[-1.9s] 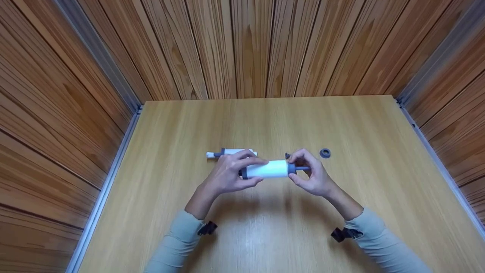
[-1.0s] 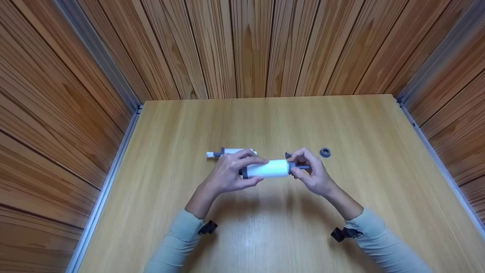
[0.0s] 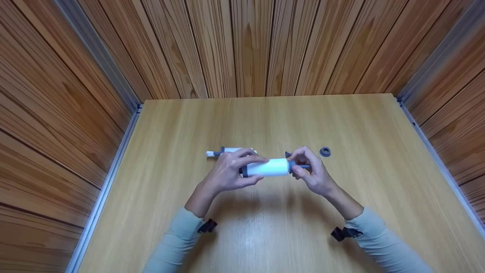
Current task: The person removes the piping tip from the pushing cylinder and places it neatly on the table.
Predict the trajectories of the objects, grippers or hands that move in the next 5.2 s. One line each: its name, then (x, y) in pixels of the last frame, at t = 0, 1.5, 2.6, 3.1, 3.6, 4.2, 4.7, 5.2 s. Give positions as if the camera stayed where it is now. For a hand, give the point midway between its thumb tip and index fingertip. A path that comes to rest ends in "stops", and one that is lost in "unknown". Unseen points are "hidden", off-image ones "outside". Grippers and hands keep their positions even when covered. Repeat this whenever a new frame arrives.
white piping cylinder with gray plunger end: (259, 168) (260, 169) (258, 168) (256, 169) (248, 174) (237, 176) (233, 176) (231, 177)
left hand: (269, 170) (268, 169) (268, 168) (265, 171) (257, 176) (244, 178) (240, 180) (238, 179)

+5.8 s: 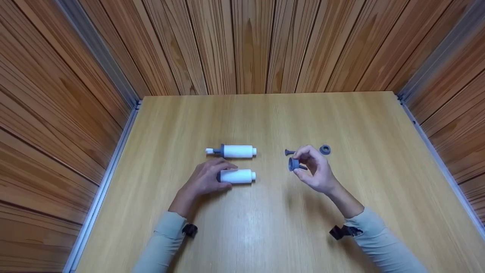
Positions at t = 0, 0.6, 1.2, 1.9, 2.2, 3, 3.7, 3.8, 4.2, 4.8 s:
white piping cylinder with gray plunger end: (230, 177) (230, 179) (234, 189) stops
gray screw ring: (293, 164) (290, 164) (286, 165) (282, 163) (279, 163) (272, 163) stops
long gray piping tip: (302, 167) (299, 167) (295, 167) (291, 165) (288, 165) (282, 166) (280, 166) (279, 164) stops
left hand: (237, 178) (238, 179) (241, 175) (252, 163) (258, 162) (272, 163) stops
right hand: (298, 165) (292, 165) (291, 166) (286, 165) (284, 164) (278, 164) (276, 163) (278, 163) stops

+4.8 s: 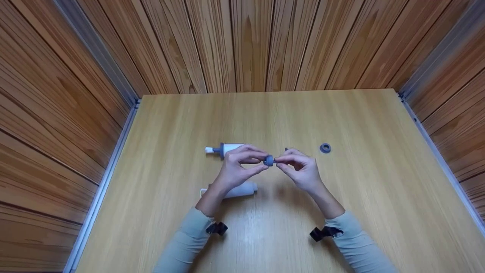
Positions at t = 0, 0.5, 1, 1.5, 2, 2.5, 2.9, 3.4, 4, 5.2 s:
gray screw ring: (270, 161) (271, 162) (271, 161) (273, 162) (276, 160) (283, 159) (295, 159) (316, 163) (331, 172) (336, 183)
long gray piping tip: (275, 162) (274, 162) (275, 161) (268, 162) (270, 162) (270, 160) (277, 159) (296, 165) (304, 178) (301, 187)
left hand: (271, 162) (272, 163) (271, 162) (274, 163) (272, 163) (268, 162) (275, 162) (293, 166) (302, 179) (301, 187)
right hand: (280, 164) (279, 164) (279, 162) (279, 162) (283, 161) (289, 161) (301, 162) (322, 165) (336, 173) (340, 184)

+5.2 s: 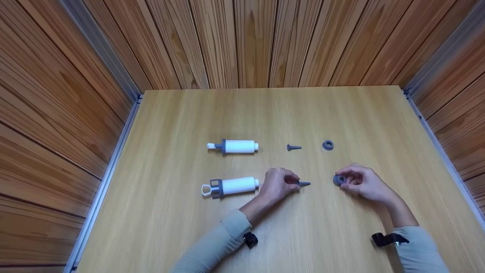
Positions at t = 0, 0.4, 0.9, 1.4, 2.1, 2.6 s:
left hand: (303, 184) (302, 186) (300, 185) (299, 176) (275, 163) (242, 151)
right hand: (343, 182) (343, 180) (343, 180) (349, 168) (357, 162) (361, 156)

